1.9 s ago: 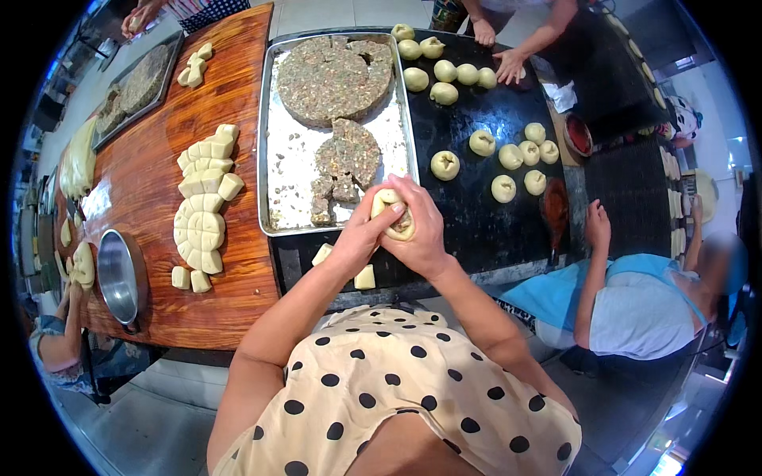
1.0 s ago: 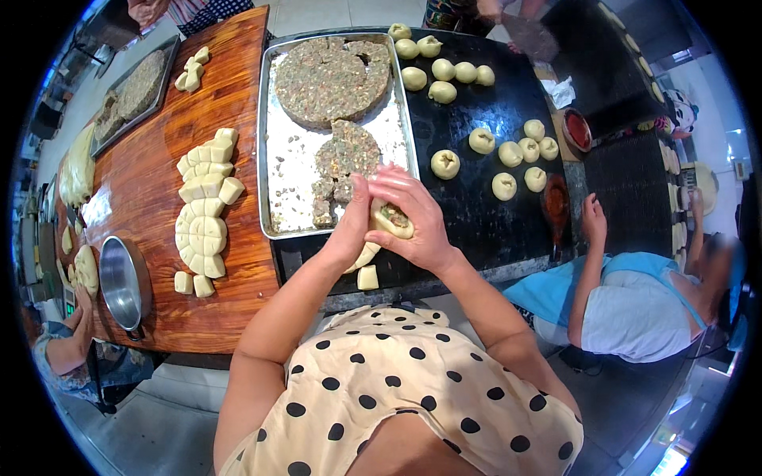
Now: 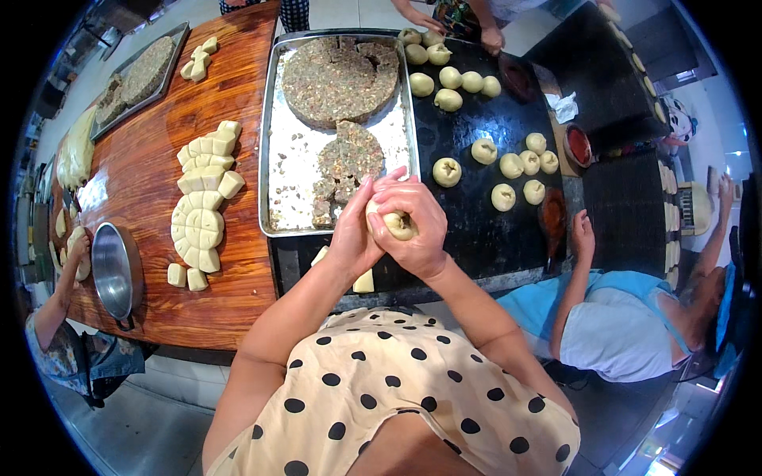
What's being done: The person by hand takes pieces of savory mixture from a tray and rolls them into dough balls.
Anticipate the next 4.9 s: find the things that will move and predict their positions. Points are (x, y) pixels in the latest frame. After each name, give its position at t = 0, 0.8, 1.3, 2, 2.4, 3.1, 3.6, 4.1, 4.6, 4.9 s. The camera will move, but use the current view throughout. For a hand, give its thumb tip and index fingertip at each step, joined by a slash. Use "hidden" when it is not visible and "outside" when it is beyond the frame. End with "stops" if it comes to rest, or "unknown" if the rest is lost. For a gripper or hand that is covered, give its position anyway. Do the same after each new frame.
stuffed dough ball: (394, 221) (370, 235) (363, 225) (397, 211) (383, 198) (409, 235) (489, 122) (464, 107) stops
piece of pale dough: (363, 282) (363, 282) (363, 282) (363, 282) (363, 282) (363, 282) (363, 282) (366, 281) (433, 256) (428, 254)
left hand: (367, 175)/(410, 172) (361, 179)/(402, 167) (366, 174)/(404, 175) (386, 162)/(424, 166) (377, 166)/(403, 168) (386, 220)/(403, 221) (342, 252)/(344, 248) (354, 293)/(354, 282) (419, 265)/(418, 251) (417, 263)/(424, 253)
right hand: (359, 231)/(373, 201) (344, 245)/(349, 201) (348, 235)/(370, 190) (394, 200)/(397, 192) (394, 184)/(400, 150) (404, 225)/(401, 220) (497, 111)/(495, 111) (358, 292)/(371, 269) (431, 258)/(436, 231) (434, 229)/(449, 217)

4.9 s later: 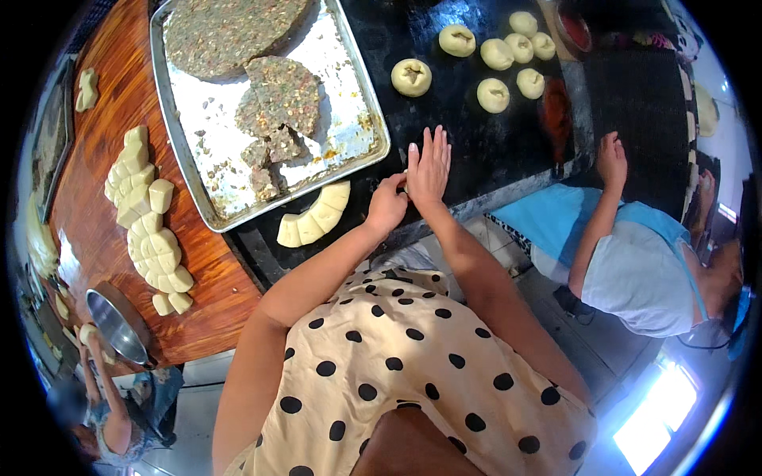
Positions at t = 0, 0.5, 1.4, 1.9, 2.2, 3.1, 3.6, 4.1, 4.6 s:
piece of pale dough: (410, 189) (400, 186) (410, 175) (411, 193) (411, 176) (380, 224) (265, 269) (250, 263) (220, 248)
small chunk of savory filling: (264, 184) (264, 184) (264, 184) (264, 184) (264, 184) (264, 184) (264, 184) (245, 184) (223, 218)
left hand: (401, 194)/(407, 180) (388, 199)/(393, 191) (387, 230)/(382, 198) (403, 222)/(400, 181) (410, 214)/(403, 171) (336, 201)/(356, 188) (255, 265)/(273, 243) (250, 254)/(258, 237) (199, 217)/(217, 188)
right hand: (412, 151)/(427, 130) (395, 152)/(413, 123) (424, 152)/(449, 129) (398, 133)/(425, 109) (407, 127)/(431, 104) (394, 225)/(399, 212) (277, 182)/(245, 188) (255, 183)/(237, 177) (241, 250)/(205, 222)

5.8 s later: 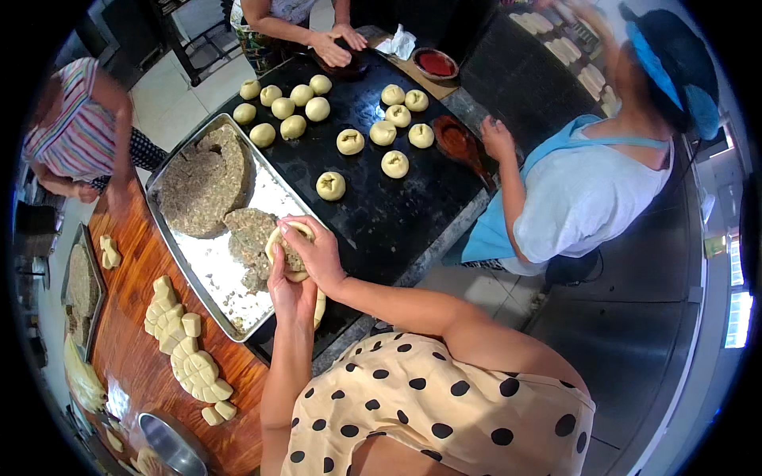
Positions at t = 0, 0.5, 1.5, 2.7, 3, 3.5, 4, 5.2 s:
piece of pale dough: (289, 251) (281, 250) (272, 267) (275, 253) (267, 247) (273, 252) (280, 252) (288, 255)
small chunk of savory filling: (292, 252) (284, 252) (273, 267) (276, 253) (266, 243) (272, 251) (277, 249) (290, 255)
left hand: (272, 248)/(283, 233) (261, 242)/(267, 232) (250, 259)/(264, 251) (249, 235)/(278, 243) (238, 241)/(253, 223) (239, 230)/(261, 221) (254, 238)/(274, 231) (284, 250)/(284, 229)
right hand: (282, 231)/(280, 224) (260, 231)/(264, 227) (265, 245)/(257, 235) (270, 233)/(259, 237) (265, 217)/(252, 221) (263, 221)/(247, 229) (262, 236)/(255, 232) (294, 293)/(267, 212)

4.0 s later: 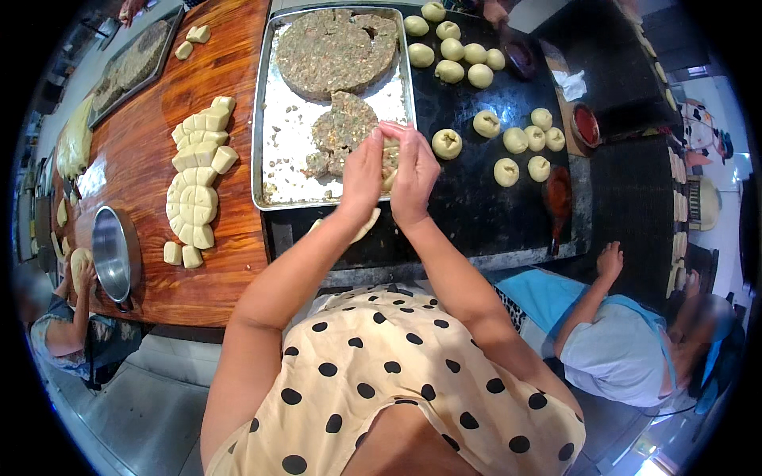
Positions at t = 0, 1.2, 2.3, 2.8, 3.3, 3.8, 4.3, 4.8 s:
piece of pale dough: (389, 164) (402, 175) (401, 186) (404, 178) (397, 193) (400, 193) (386, 198) (385, 165)
small chunk of savory filling: (389, 159) (406, 176) hidden hidden hidden hidden hidden hidden
left hand: (375, 132)/(389, 141) (407, 168)/(409, 148) (406, 162)/(413, 142) (351, 121)/(407, 119) (365, 140)/(414, 128) (374, 136)/(419, 130) (378, 136)/(414, 156) (371, 129)/(401, 128)
right hand: (396, 138)/(386, 129) (379, 211)/(425, 124) (400, 172)/(399, 134) (399, 167)/(409, 159) (382, 184)/(401, 167) (373, 196)/(404, 144) (364, 197)/(382, 146) (377, 163)/(396, 121)

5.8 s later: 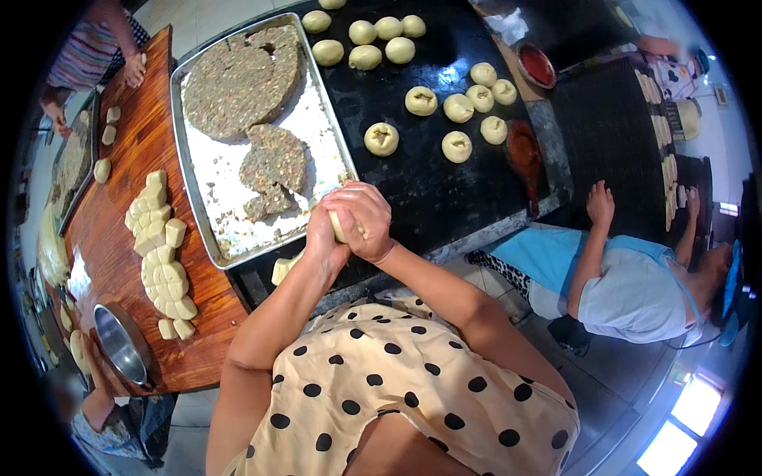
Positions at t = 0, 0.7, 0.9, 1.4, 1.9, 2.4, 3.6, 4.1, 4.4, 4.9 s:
piece of pale dough: (342, 224) (436, 74) stops
clump of savory filling chunks: (261, 187) (261, 187) (261, 187) (261, 187) (270, 191) (263, 195) (260, 207) (257, 207) (258, 211) (264, 216)
left hand: (331, 189)/(346, 186) (260, 258)/(262, 254) (250, 223)/(240, 213) (262, 168)/(245, 151) (280, 166)/(266, 154) (275, 181)/(258, 166) (277, 190)/(258, 168) (254, 202)/(246, 182) (247, 214)/(257, 171) (249, 219)/(258, 190)
right hand: (340, 206)/(333, 202) (428, 92)/(429, 81) (344, 159)/(340, 138) (307, 137)/(317, 117) (301, 143)/(310, 130) (300, 148)/(317, 130) (301, 228)/(316, 194) (283, 232)/(299, 209) (285, 235)/(291, 190) (279, 236)/(271, 195)

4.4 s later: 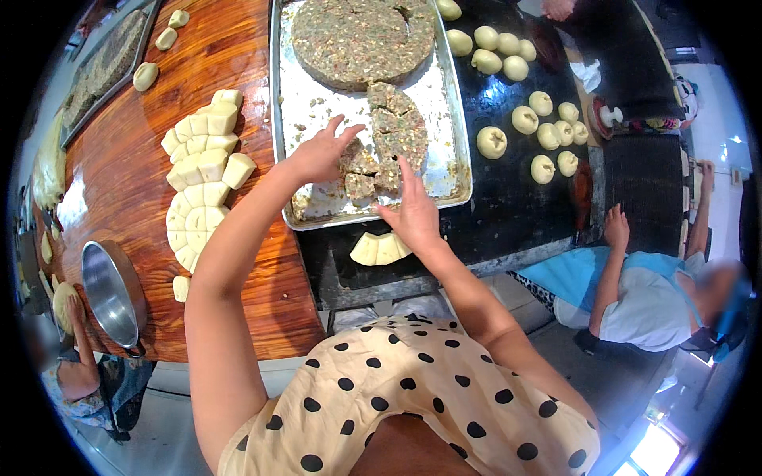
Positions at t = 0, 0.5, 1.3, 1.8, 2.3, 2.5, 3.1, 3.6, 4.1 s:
clump of savory filling chunks: (360, 173) (360, 181) (351, 185) (357, 75) (346, 8) (350, 2) stops
slab of savory filling: (402, 138) (402, 138) (402, 138) (402, 138) (402, 138) (402, 138) (400, 143) (397, 151) (423, 60)
left hand: (332, 174)/(362, 129) (329, 180)/(350, 151) (326, 180)/(345, 154) (326, 70)/(344, 44) (321, 20)/outside (314, 20)/outside (389, 173)/(365, 112) (388, 177)/(362, 129) (397, 82)/(388, 26)
right hand: (378, 207)/(405, 161) (364, 207)/(373, 161) (362, 207)/(366, 165) (365, 102)/(371, 53) (362, 27)/outside (387, 22)/outside (410, 180)/(426, 115) (404, 185)/(424, 126) (417, 99)/(453, 44)

